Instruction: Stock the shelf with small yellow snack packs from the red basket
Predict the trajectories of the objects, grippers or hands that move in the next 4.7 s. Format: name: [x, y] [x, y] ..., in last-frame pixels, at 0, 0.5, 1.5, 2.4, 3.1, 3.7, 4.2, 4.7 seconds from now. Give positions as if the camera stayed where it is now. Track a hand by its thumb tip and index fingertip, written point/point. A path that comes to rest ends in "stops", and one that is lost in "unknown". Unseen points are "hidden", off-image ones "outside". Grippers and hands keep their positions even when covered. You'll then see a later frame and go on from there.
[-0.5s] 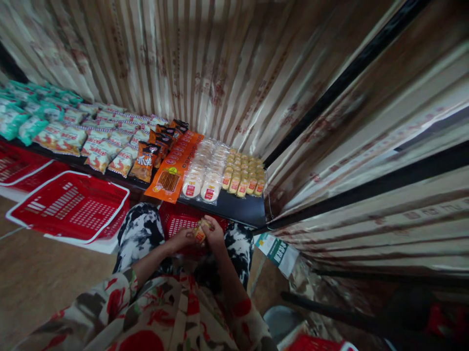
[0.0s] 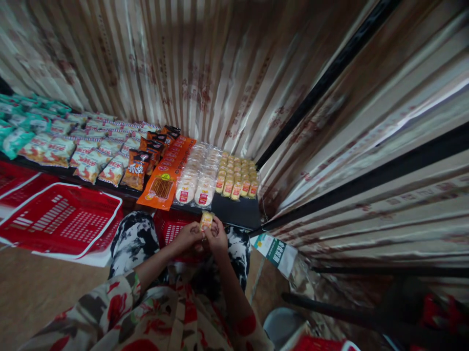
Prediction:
small yellow snack pack: [207, 220] [222, 215] [244, 206] [248, 194] stops
left hand: [207, 235]/[204, 232] [219, 227]/[219, 226] [237, 220]/[242, 213] [241, 210]/[246, 202] [235, 205]/[237, 196] [235, 203]/[238, 196] [234, 203]/[239, 197] [234, 207]/[241, 204]
right hand: [205, 226]/[211, 216] [221, 222]/[223, 215] [246, 212]/[248, 207] [251, 199]/[251, 194] stops

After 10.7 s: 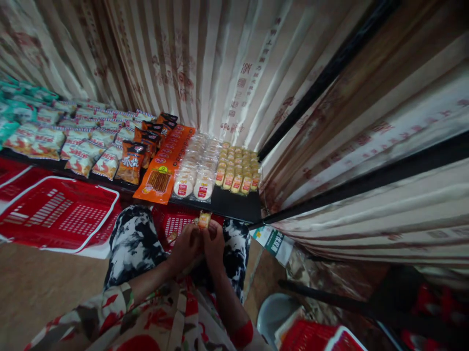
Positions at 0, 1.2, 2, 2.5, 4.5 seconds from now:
small yellow snack pack: [204, 220] [236, 207] [251, 198] [252, 191] [252, 187]
left hand: [197, 236]/[201, 231] [236, 216]/[239, 209] [255, 205]/[257, 199] [258, 200]/[260, 196] [252, 205]/[258, 205]
right hand: [206, 228]/[209, 222] [246, 214]/[246, 208] [253, 206]/[261, 199] [253, 201]/[262, 192] [253, 204]/[255, 192]

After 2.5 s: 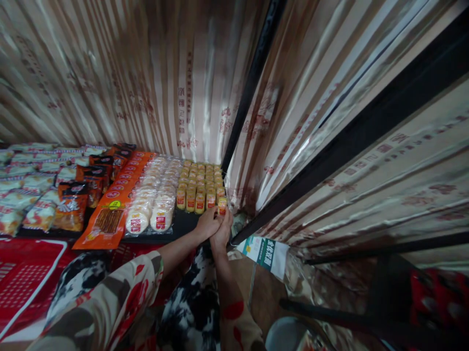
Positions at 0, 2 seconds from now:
left hand: [220, 218]/[223, 211] [213, 225]/[220, 224]

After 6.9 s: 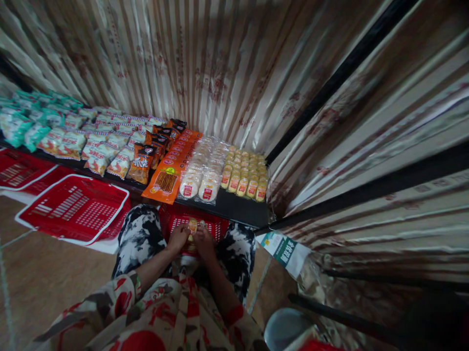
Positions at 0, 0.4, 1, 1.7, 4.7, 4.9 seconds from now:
small yellow snack pack: [193, 227] [197, 228] [209, 223] [225, 206] [226, 184] [226, 183]
left hand: [190, 232]/[190, 232] [196, 232]/[193, 231] [209, 230]/[205, 228] [221, 212]/[225, 208] [233, 204]/[231, 187] [234, 203]/[231, 184]
right hand: [194, 234]/[194, 229] [201, 234]/[201, 229] [214, 230]/[214, 224] [228, 211]/[229, 204] [246, 198]/[252, 187] [244, 199]/[249, 189]

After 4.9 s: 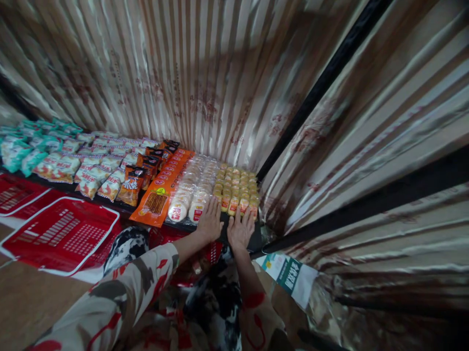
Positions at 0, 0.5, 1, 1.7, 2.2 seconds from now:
left hand: [224, 223]/[220, 204] [228, 224]/[226, 210] [227, 223]/[228, 209] [184, 234]/[183, 217] [180, 234]/[183, 218]
right hand: [234, 218]/[239, 207] [233, 219]/[238, 206] [230, 216]/[233, 204] [195, 225]/[194, 213] [194, 222]/[195, 210]

